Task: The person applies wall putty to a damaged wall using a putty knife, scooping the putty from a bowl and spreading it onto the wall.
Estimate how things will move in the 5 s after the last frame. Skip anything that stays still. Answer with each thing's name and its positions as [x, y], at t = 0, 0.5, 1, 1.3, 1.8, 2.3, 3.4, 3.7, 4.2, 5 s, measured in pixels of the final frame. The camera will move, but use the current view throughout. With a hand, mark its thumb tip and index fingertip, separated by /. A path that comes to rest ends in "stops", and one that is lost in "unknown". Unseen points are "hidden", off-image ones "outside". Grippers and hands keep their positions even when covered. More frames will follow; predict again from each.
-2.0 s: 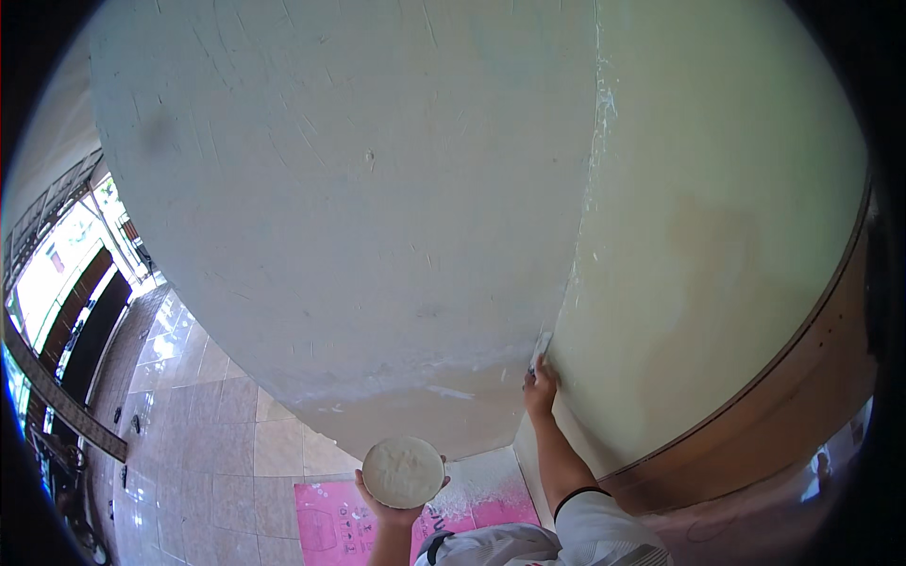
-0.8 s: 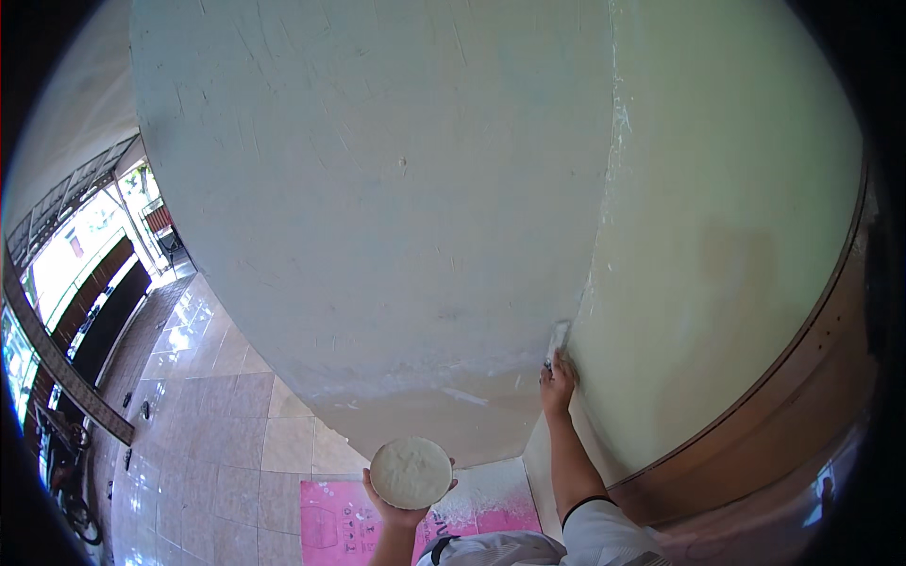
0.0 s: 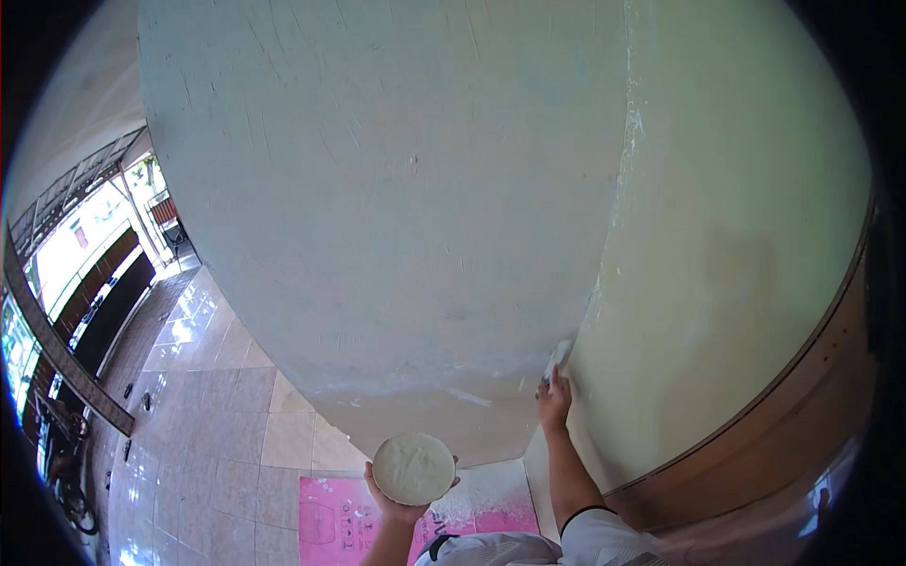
round bowl of putty: [413, 468] [406, 471] [410, 468] [419, 452] [403, 464] [390, 470] [391, 459] [395, 455] [396, 448] [342, 464]
putty knife: [555, 364] [560, 358] [527, 438] [479, 454] [478, 462] [428, 480] [438, 467] [449, 466] [430, 455] [477, 375]
left hand: [364, 462]/[412, 437] [357, 465]/[404, 439] [360, 462]/[408, 439] [364, 442]/[412, 419] [349, 449]/[408, 429] [343, 454]/[394, 435] [342, 439]/[391, 422] [346, 437]/[397, 420] [344, 432]/[395, 414] [295, 453]/[346, 434]
right hand: [541, 385]/[553, 363] [544, 379]/[558, 358] [522, 460]/[528, 441] [509, 468]/[494, 448] [506, 480]/[496, 463] [458, 498]/[443, 482] [462, 481]/[455, 463] [474, 476]/[467, 472] [473, 476]/[445, 455] [479, 397]/[478, 374]

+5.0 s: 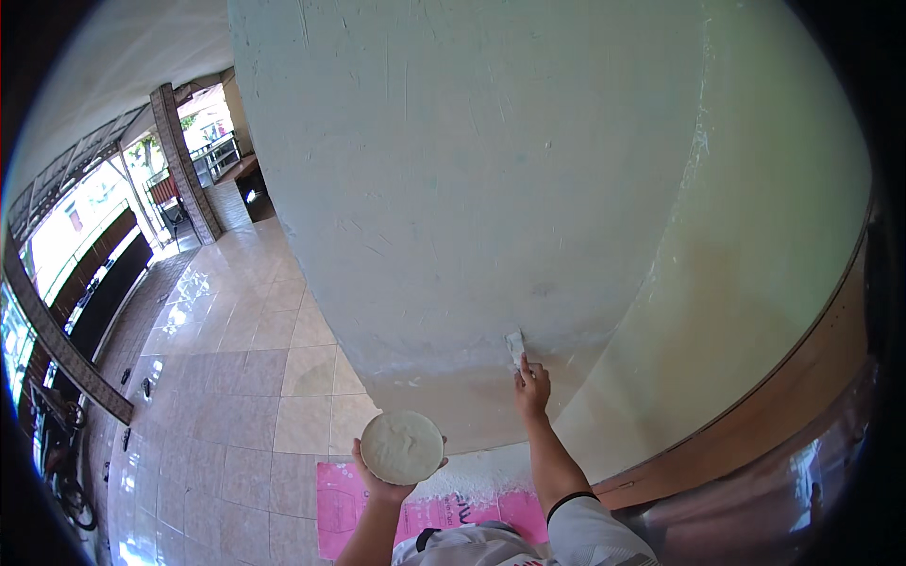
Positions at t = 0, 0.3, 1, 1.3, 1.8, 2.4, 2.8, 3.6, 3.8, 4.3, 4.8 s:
round bowl of putty: [402, 447] [391, 448] [394, 443] [390, 441] [392, 442] [389, 444] [391, 447] [397, 445] [395, 444] [430, 435] [475, 425]
putty knife: [518, 354] [516, 343] [526, 361] [520, 351] [531, 357] [517, 353] [522, 359] [536, 361] [521, 337] [532, 381] [528, 417]
left hand: [351, 439]/[403, 415] [341, 442]/[394, 417] [342, 437]/[398, 411] [337, 434]/[394, 409] [341, 435]/[397, 410] [337, 440]/[392, 414] [340, 443]/[393, 418] [344, 439]/[400, 414] [342, 439]/[399, 414] [376, 428]/[431, 402] [420, 419]/[471, 390]
right hand: [518, 375]/[520, 352] [512, 364]/[515, 344] [526, 385]/[525, 362] [519, 368]/[516, 347] [531, 379]/[530, 357] [519, 373]/[516, 352] [524, 381]/[521, 359] [537, 381]/[536, 359] [524, 361]/[523, 339] [540, 413]/[538, 388] [558, 435]/[546, 422]

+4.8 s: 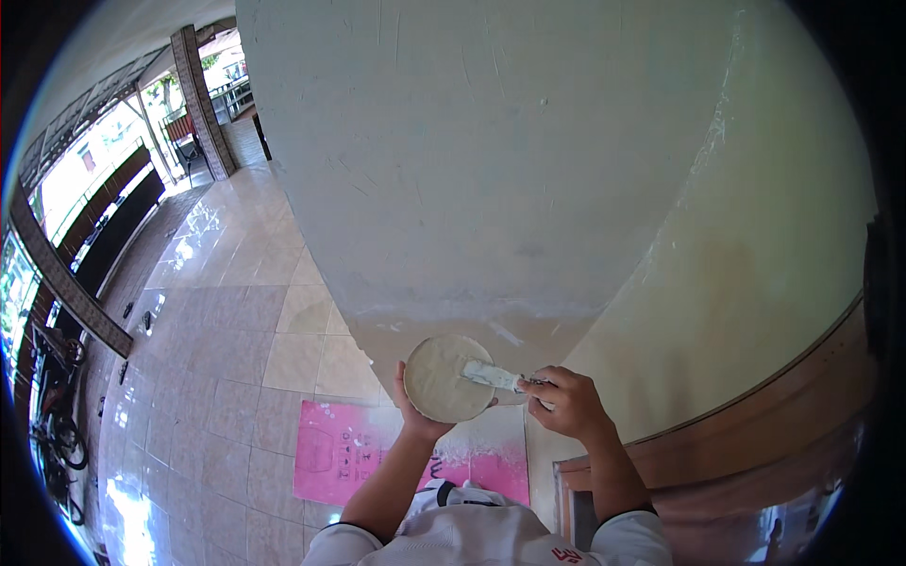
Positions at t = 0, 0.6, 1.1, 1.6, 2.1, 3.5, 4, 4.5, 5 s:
round bowl of putty: [450, 378] [454, 390] [442, 383] [413, 375] [380, 378] [379, 380] [376, 376] stops
putty knife: [503, 378] [518, 383] [496, 385] [491, 358] [523, 315] [513, 308] [517, 313] [528, 330] [517, 331]
left hand: [397, 363]/[452, 342] [401, 376]/[451, 353] [390, 362]/[441, 347] [366, 352]/[424, 342] [330, 366]/[383, 345] [330, 371]/[380, 347] [325, 370]/[376, 344] stops
right hand: [530, 402]/[519, 387] [544, 404]/[534, 387] [524, 400]/[515, 385] [508, 388]/[500, 358] [523, 341]/[524, 316] [509, 333]/[513, 309] [512, 333]/[515, 309] [523, 351]/[527, 325] [513, 352]/[515, 329]

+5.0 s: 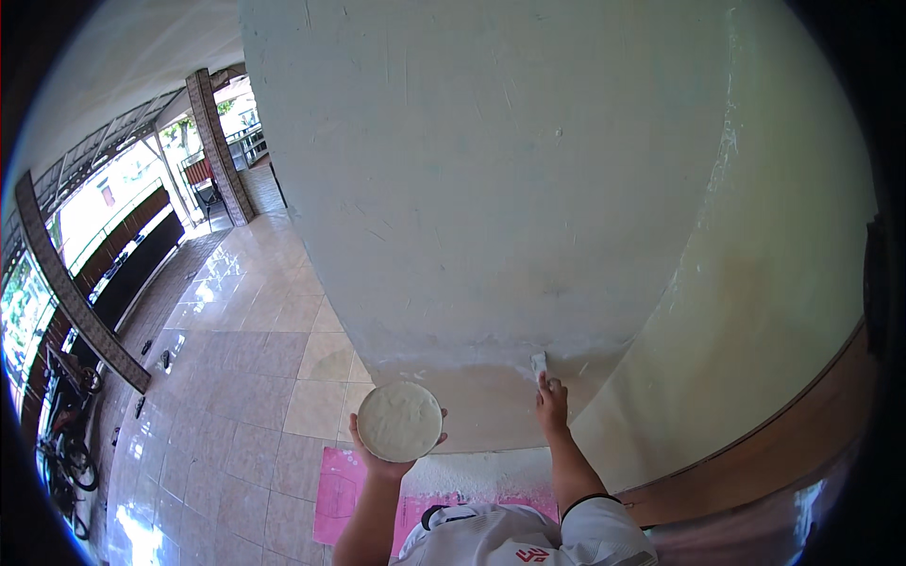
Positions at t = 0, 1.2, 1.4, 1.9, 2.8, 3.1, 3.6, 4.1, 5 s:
round bowl of putty: [399, 422] [385, 416] [382, 412] [369, 409] [363, 414] [366, 418] [407, 423] [421, 429] [480, 419]
putty knife: [541, 372] [525, 348] [531, 365] [526, 357] [536, 345] [522, 401] [466, 427] [508, 420] [535, 418]
left hand: [347, 415]/[401, 388] [335, 405]/[391, 383] [331, 403]/[385, 380] [320, 398]/[376, 378] [314, 400]/[371, 381] [316, 404]/[372, 385] [352, 405]/[409, 389] [366, 410]/[429, 392] [428, 405]/[478, 381]
right hand: [538, 394]/[539, 370] [517, 373]/[525, 349] [521, 391]/[528, 366] [516, 381]/[523, 356] [520, 370]/[533, 346] [510, 425]/[520, 401] [497, 453]/[481, 429] [527, 445]/[516, 418] [567, 435]/[553, 416]

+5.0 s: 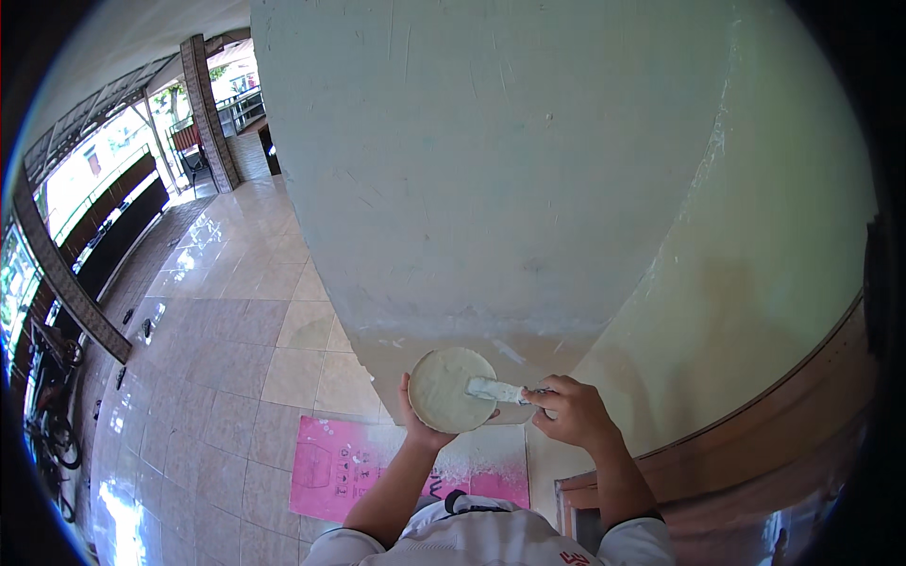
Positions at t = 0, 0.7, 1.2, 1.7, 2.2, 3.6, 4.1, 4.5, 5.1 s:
round bowl of putty: [453, 391] [465, 388] [459, 388] [398, 377] [337, 389] [296, 397] stops
putty knife: [507, 393] [525, 384] [510, 389] [435, 369] [409, 319] [417, 336] [408, 321] [413, 331] [420, 319]
left hand: [402, 374]/[452, 354] [414, 370]/[464, 351] [409, 372]/[460, 352] [349, 361]/[396, 341] [293, 374]/[347, 360] [253, 388]/[299, 368] stops
right hand: [537, 412]/[525, 393] [562, 399]/[548, 385] [548, 412]/[531, 388] [466, 404]/[446, 370] [415, 351]/[412, 323] [414, 360]/[415, 335] [403, 347]/[403, 321] [409, 357]/[409, 332] [412, 347]/[416, 322]

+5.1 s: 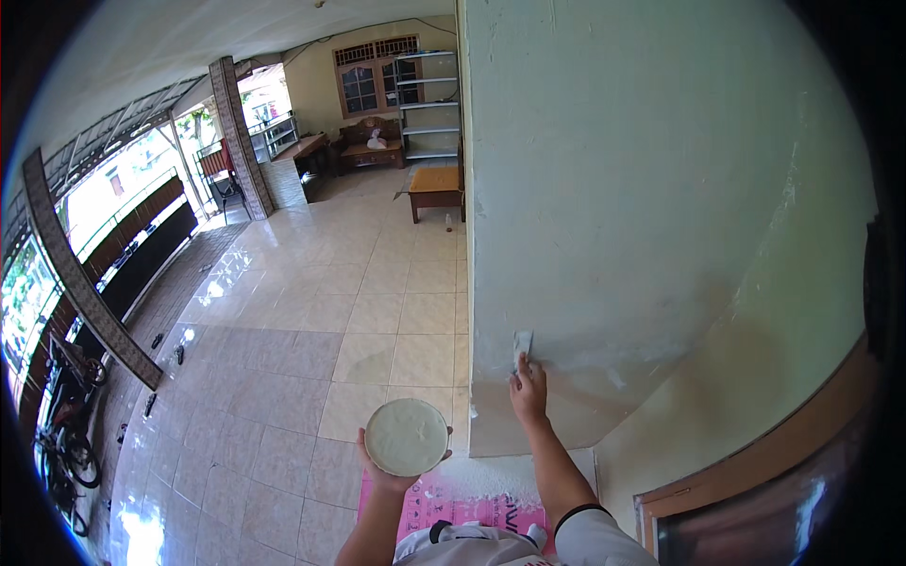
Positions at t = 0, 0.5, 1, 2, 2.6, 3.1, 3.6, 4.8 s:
round bowl of putty: [406, 437] [405, 437] [410, 436] [468, 425] [520, 433] [558, 423] [578, 423] [601, 410]
putty knife: [521, 351] [526, 359] [531, 373] [522, 423] [597, 419] [608, 415] [628, 422] [653, 402]
left hand: [356, 429]/[408, 407] [354, 429]/[408, 406] [359, 428]/[413, 406] [417, 410]/[474, 393] [469, 413]/[531, 399] [510, 407]/[559, 387] [534, 411]/[577, 389] [554, 398]/[597, 373]
right hand: [510, 378]/[520, 353] [516, 382]/[525, 358] [524, 394]/[532, 370] [545, 445]/[536, 425] [608, 441]/[607, 422] [629, 437]/[625, 422] [650, 437]/[645, 424] [678, 408]/[667, 408]

